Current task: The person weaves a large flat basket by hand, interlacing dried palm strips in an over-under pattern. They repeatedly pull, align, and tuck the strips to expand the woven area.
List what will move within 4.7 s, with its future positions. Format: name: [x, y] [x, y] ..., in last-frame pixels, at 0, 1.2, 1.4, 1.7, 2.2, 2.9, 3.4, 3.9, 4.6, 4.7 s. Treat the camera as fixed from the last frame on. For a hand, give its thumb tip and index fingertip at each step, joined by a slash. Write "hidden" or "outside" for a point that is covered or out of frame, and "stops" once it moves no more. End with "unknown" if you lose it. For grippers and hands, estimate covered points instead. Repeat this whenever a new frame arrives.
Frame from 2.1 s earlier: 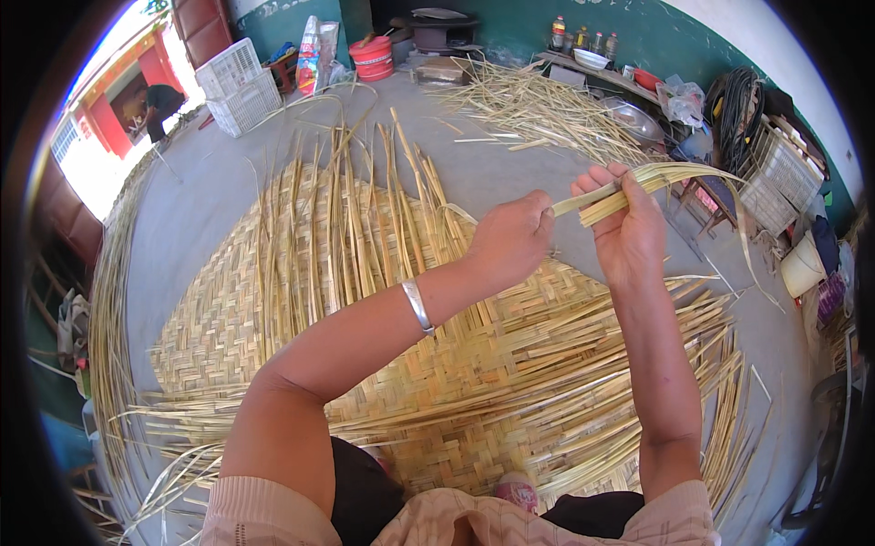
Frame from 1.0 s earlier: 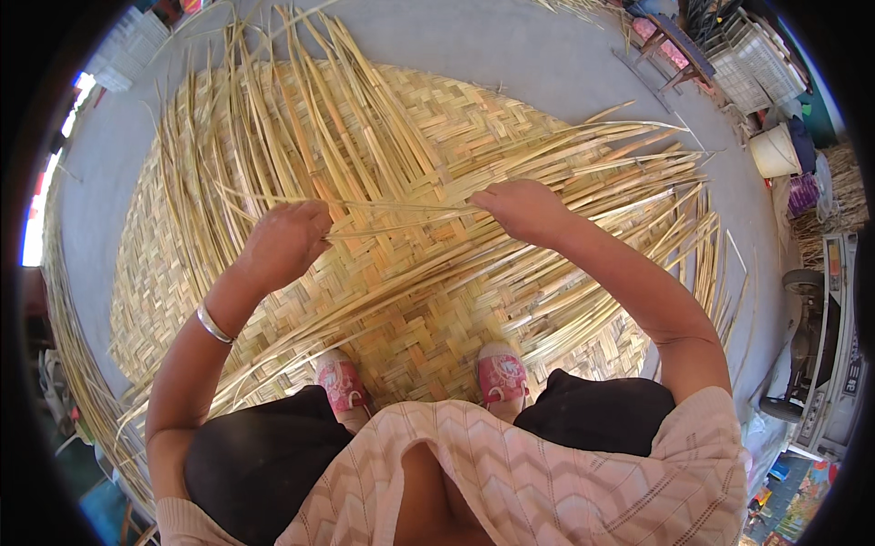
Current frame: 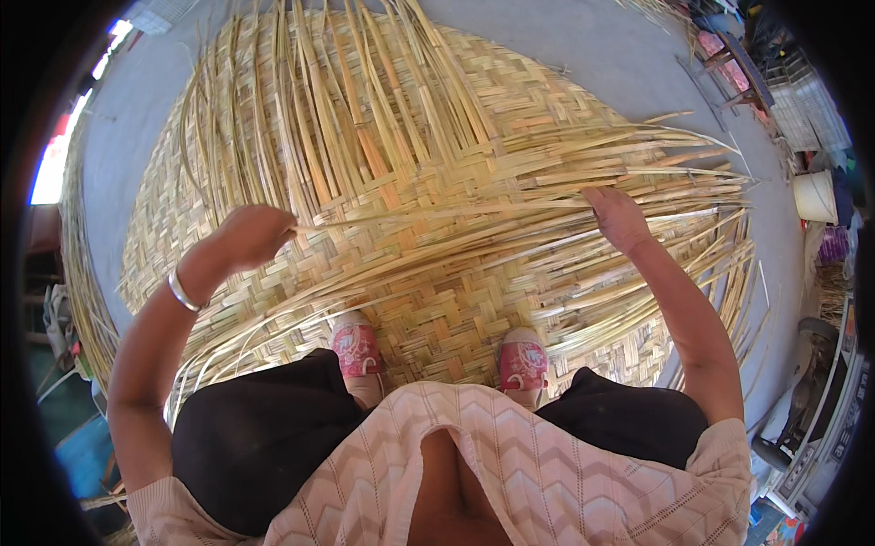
small bunch of dried palm strips: [437, 213] [359, 150] [354, 153] [331, 139] [315, 150] [313, 164] [319, 162] [335, 150] stops
group of long tan palm strips: hidden hidden hidden hidden [371, 112] [355, 112] [342, 114] [401, 103] [389, 76] [384, 72]
left hand: [291, 236]/[283, 237] [363, 138]/[365, 135] [354, 136]/[355, 129] [331, 130]/[332, 126] [313, 142]/[325, 141] [311, 148]/[322, 147] [320, 145]/[327, 142] [340, 150]/[354, 147] [332, 153]/[339, 153] [332, 154]/[338, 154]
right hand: [600, 206]/[588, 195] [495, 292]/[494, 273] [428, 241]/[429, 225] [365, 148]/[368, 146] [353, 107]/[354, 111] [338, 128]/[350, 129] [337, 140]/[337, 139] [405, 107]/[412, 102] [392, 53]/[373, 78] [395, 43]/[369, 71]

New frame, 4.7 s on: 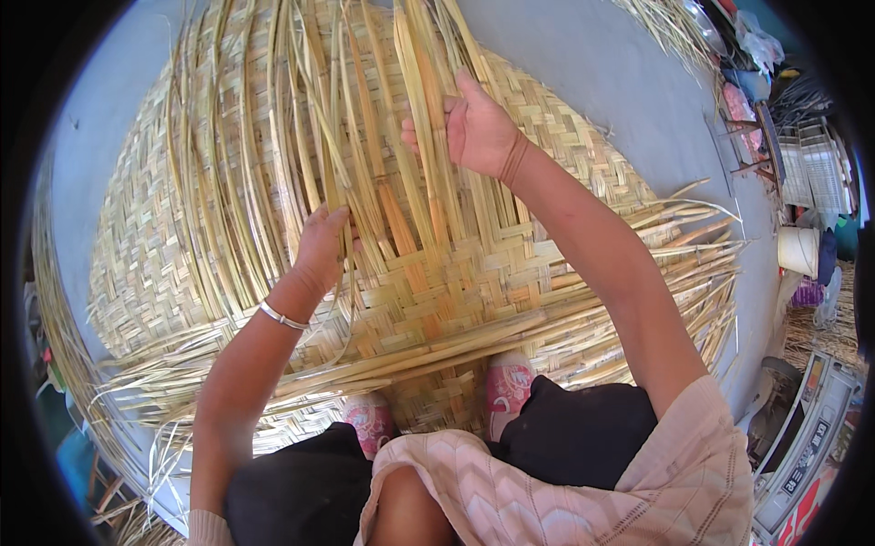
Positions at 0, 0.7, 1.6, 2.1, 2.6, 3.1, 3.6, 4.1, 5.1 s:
small bunch of dried palm strips: [342, 205] [347, 195] [454, 188] [443, 199] [476, 192] [485, 207] [431, 218] [438, 230] [446, 225]
group of long tan palm strips: [428, 120] [401, 110] [427, 143] stops
thin dried palm strip: hidden hidden hidden hidden hidden hidden hidden [345, 178] [328, 124]
left hand: [344, 208]/[350, 206] [360, 214]/[372, 206] [345, 246]/[335, 249] [332, 224]/[326, 228] [315, 244]/[295, 248] [328, 252]/[316, 261] [341, 255]/[331, 248] [345, 256]/[332, 244] [318, 72]/[328, 84]
right hand: [449, 80]/[406, 111] [373, 114]/[369, 122] [537, 133]/[532, 135] [551, 174]/[544, 173] [551, 172]/[546, 171] [596, 188]/[602, 175] [522, 189]/[512, 184] [524, 201]/[517, 196] [519, 206]/[510, 201]

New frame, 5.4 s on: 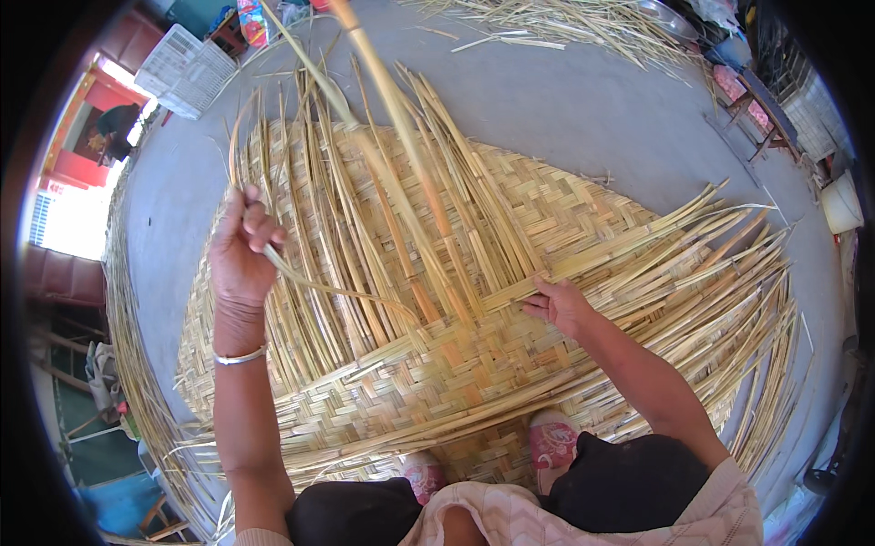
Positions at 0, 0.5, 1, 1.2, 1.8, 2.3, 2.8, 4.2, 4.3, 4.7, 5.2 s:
small bunch of dried palm strips: [479, 304] [492, 297] [529, 281] [533, 277] [493, 256] [478, 266] [478, 259] [538, 268] [533, 271] [520, 285] [515, 292]
thin dried palm strip: [267, 248] [341, 222] hidden hidden hidden hidden hidden hidden hidden hidden hidden
left hand: [233, 193]/[257, 191] [343, 215]/[298, 214] [510, 300]/[506, 289] [509, 301]/[496, 297] [499, 282]/[488, 292] [491, 284]/[486, 294] [489, 278]/[486, 288] [492, 291]/[490, 289] [491, 292]/[489, 290] [496, 300]/[493, 293] [475, 334]/[479, 301]
right hand: [536, 276]/[530, 274] [535, 272]/[527, 270] [578, 246]/[557, 252] [579, 230]/[553, 244] [495, 196]/[493, 224] [480, 224]/[499, 236] [480, 236]/[485, 234] [578, 253]/[574, 247] [552, 252]/[552, 244] [535, 277]/[549, 270] [536, 282]/[551, 272]

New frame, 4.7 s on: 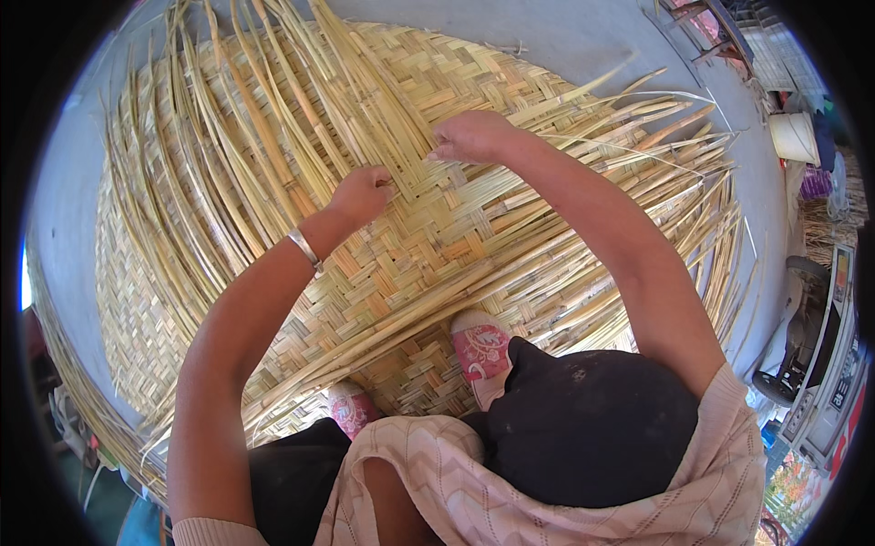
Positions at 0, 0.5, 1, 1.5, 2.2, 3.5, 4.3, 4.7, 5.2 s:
small bunch of dried palm strips: [417, 171] [411, 179] [388, 192] [282, 267] [245, 302] [256, 232] [263, 225] [268, 223] [271, 237]
group of long yellow palm strips: hidden hidden hidden [237, 196] [237, 196] [224, 236] [213, 226] [211, 211] [199, 202]
left hand: [390, 191]/[388, 184] [371, 235]/[370, 196] [377, 248]/[377, 212] [225, 318]/[236, 307] [178, 324]/[187, 312] [218, 251]/[222, 247] [211, 235]/[235, 226] [209, 209]/[239, 209] [224, 224]/[237, 219]
right hand: [433, 158]/[451, 149] [435, 165]/[454, 151] [444, 160]/[456, 152] [381, 215]/[370, 200] [297, 264]/[303, 252] [284, 252]/[294, 242] stops

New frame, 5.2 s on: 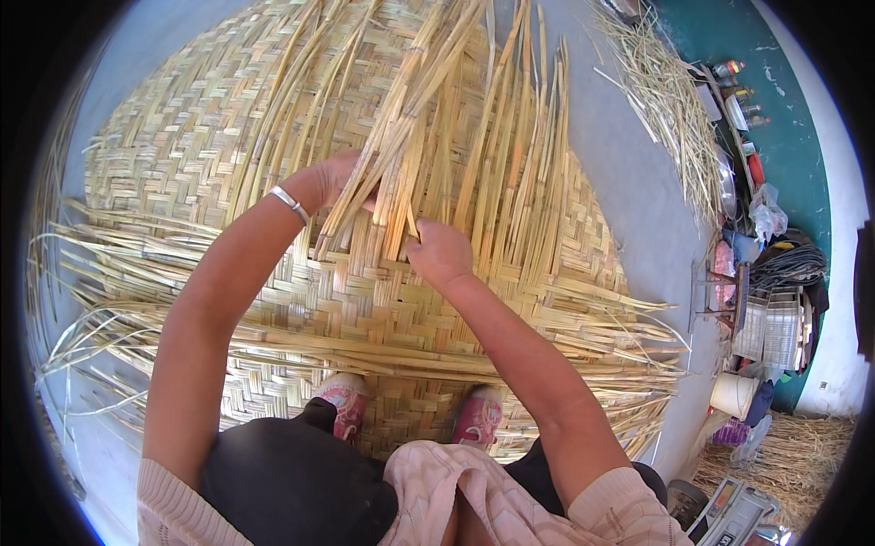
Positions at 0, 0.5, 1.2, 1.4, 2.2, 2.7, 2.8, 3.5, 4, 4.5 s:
small bunch of dried palm strips: [413, 218] [366, 190] [359, 215] [352, 210] [361, 215] [363, 207] [363, 207] [359, 222] [354, 239] [361, 243]
group of long yellow palm strips: [399, 130] [371, 169] stops
left hand: [395, 168]/[401, 175] [339, 139]/[346, 138] [305, 141]/[314, 169] [275, 144]/[282, 161] [315, 196]/[310, 191] [315, 189]/[319, 182] [317, 182]/[321, 177] [309, 204]/[303, 207] [308, 236]/[300, 237] [306, 221]/[295, 221]
right hand: [414, 241]/[422, 244] [403, 245]/[420, 241] [413, 253]/[420, 245] [416, 250]/[418, 242] [406, 248]/[407, 234] [404, 242]/[405, 232] [403, 242]/[403, 234] [390, 232]/[403, 225] [386, 250]/[392, 240] [438, 260]/[419, 242]

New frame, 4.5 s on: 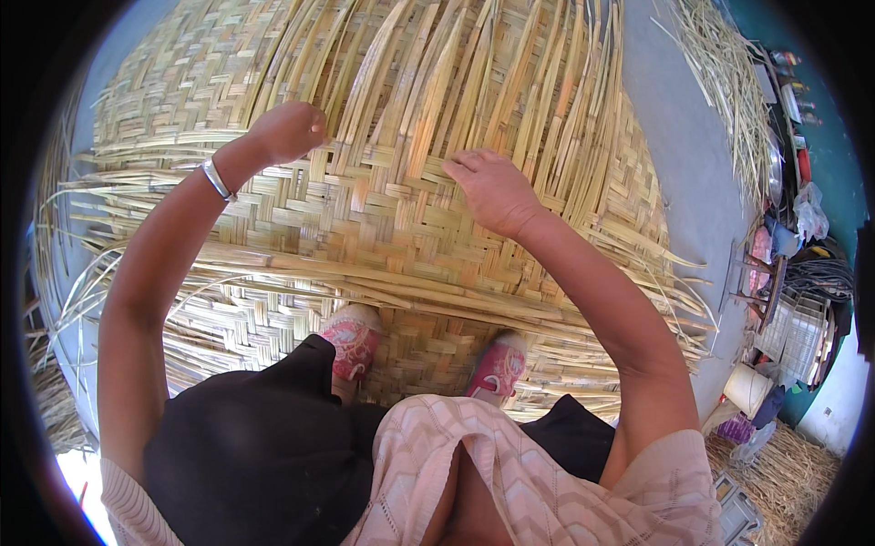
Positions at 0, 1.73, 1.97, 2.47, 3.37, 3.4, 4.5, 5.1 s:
small bunch of dried palm strips: [386, 164] [529, 202] stops
long pale palm strip: hidden hidden hidden hidden [658, 302] [658, 302] [660, 299] [719, 321]
left hand: [324, 138]/[313, 140] [441, 217]/[489, 171] [430, 216]/[483, 174] [430, 213]/[478, 168] [425, 215]/[462, 176] [422, 217]/[458, 177] unknown
right hand: [472, 186]/[451, 165] [605, 225]/[611, 221] [600, 237]/[607, 232] [568, 247]/[564, 240] [596, 249]/[593, 239] [607, 253]/[604, 242] [698, 316]/[701, 312] [772, 339]/[770, 333]

